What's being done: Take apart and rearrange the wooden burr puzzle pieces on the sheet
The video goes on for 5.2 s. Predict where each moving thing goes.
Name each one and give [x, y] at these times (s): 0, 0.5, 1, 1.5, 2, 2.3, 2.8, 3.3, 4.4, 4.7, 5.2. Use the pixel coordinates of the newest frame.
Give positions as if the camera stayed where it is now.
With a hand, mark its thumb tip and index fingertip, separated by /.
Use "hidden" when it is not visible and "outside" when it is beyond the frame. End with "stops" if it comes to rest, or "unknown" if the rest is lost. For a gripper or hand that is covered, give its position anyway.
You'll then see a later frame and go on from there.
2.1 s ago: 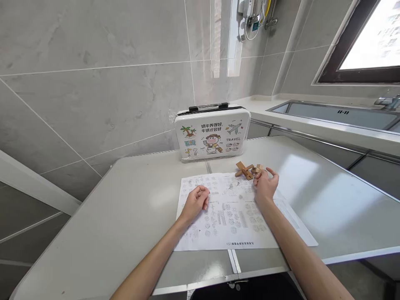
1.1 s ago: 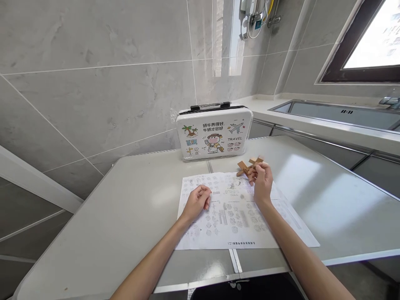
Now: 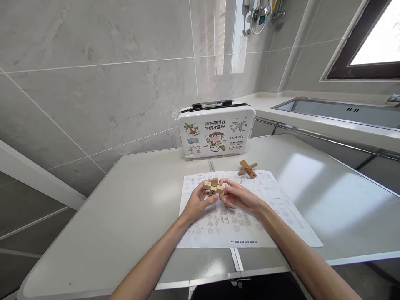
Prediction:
left hand: [219, 196]/[217, 183] [220, 200]/[220, 184] [220, 197]/[214, 179] [221, 197]/[215, 180] [221, 199]/[217, 185] [217, 200]/[213, 186] [214, 190]/[212, 187] [209, 188]/[210, 190] stops
right hand: [224, 186]/[221, 187] [219, 197]/[213, 201] [216, 193]/[217, 190] [217, 190]/[216, 188] [220, 187]/[215, 183] [221, 183]/[218, 180] [222, 182]/[219, 180] [217, 189]/[215, 189] stops

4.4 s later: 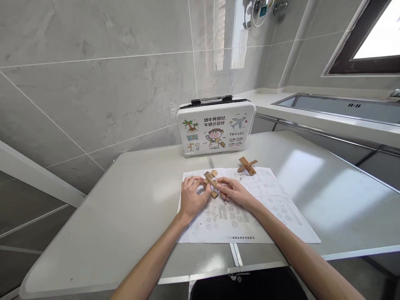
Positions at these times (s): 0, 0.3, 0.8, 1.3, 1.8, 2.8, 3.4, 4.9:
light wooden burr puzzle: [211, 183] [210, 183] [210, 183] [208, 184] [208, 188] [208, 190] [208, 193] hidden
left hand: [209, 184]/[208, 186] [207, 184]/[207, 187] [207, 185]/[206, 187] [202, 183]/[200, 188] [202, 190]/[197, 198] [205, 195]/[204, 177] [213, 196]/[215, 187] [201, 176]/[199, 165]
right hand: [217, 185]/[214, 186] [215, 185]/[214, 185] [216, 185]/[214, 184] [217, 186]/[218, 184] [218, 191]/[222, 191] [210, 197]/[218, 192] [215, 190]/[211, 192] [236, 163]/[229, 171]

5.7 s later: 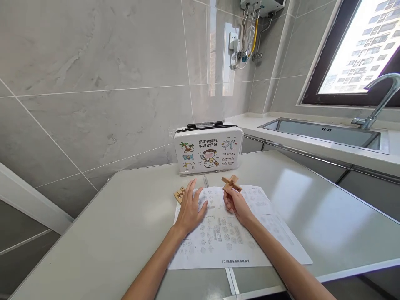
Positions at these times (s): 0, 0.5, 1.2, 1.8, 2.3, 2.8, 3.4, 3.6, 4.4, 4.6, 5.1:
brown wooden cross puzzle: [231, 184] [212, 199] [206, 193] [207, 193] [208, 193] [207, 193] [207, 192] [206, 192] [205, 193] [205, 192] [202, 193]
left hand: [205, 201]/[205, 189] [204, 203]/[211, 193] [201, 199]/[202, 201] [204, 203]/[199, 191] [204, 201]/[202, 203] [204, 199]/[203, 203] [204, 199]/[201, 207] [203, 198]/[201, 205] [201, 197]/[200, 203] [201, 197]/[201, 202] [195, 194]/[195, 203]
right hand: [224, 187]/[227, 198] [211, 207]/[215, 216] [211, 201]/[216, 213] [214, 198]/[218, 209] [214, 198]/[219, 210] [212, 200]/[220, 212] [213, 197]/[220, 209] [214, 197]/[221, 209] [213, 200]/[223, 210] stops

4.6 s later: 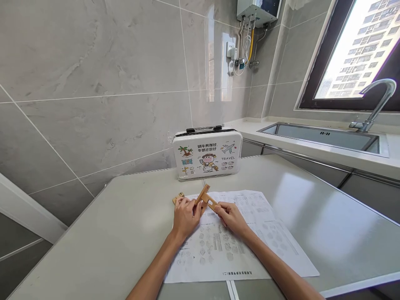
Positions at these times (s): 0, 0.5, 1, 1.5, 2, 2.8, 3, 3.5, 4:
brown wooden cross puzzle: [205, 198] [202, 199] [203, 201] [207, 205] [207, 209] stops
slotted brown wooden puzzle piece: hidden [209, 201] [217, 195] [217, 198] [216, 203] [216, 203] [217, 203] [215, 209] [214, 211]
left hand: [200, 203]/[201, 208] [195, 200]/[194, 209] [199, 204]/[197, 214] [205, 213]/[201, 221] [205, 216]/[201, 223] [210, 221]/[206, 219] [210, 220]/[208, 217] [206, 212]/[206, 210] [200, 208]/[206, 204]
right hand: [214, 206]/[223, 217] [213, 208]/[224, 217] [220, 199]/[227, 212] [220, 203]/[227, 215] [219, 207]/[225, 220] [220, 209]/[227, 220] [220, 210]/[227, 221] [219, 212]/[225, 221] [221, 211]/[215, 203]

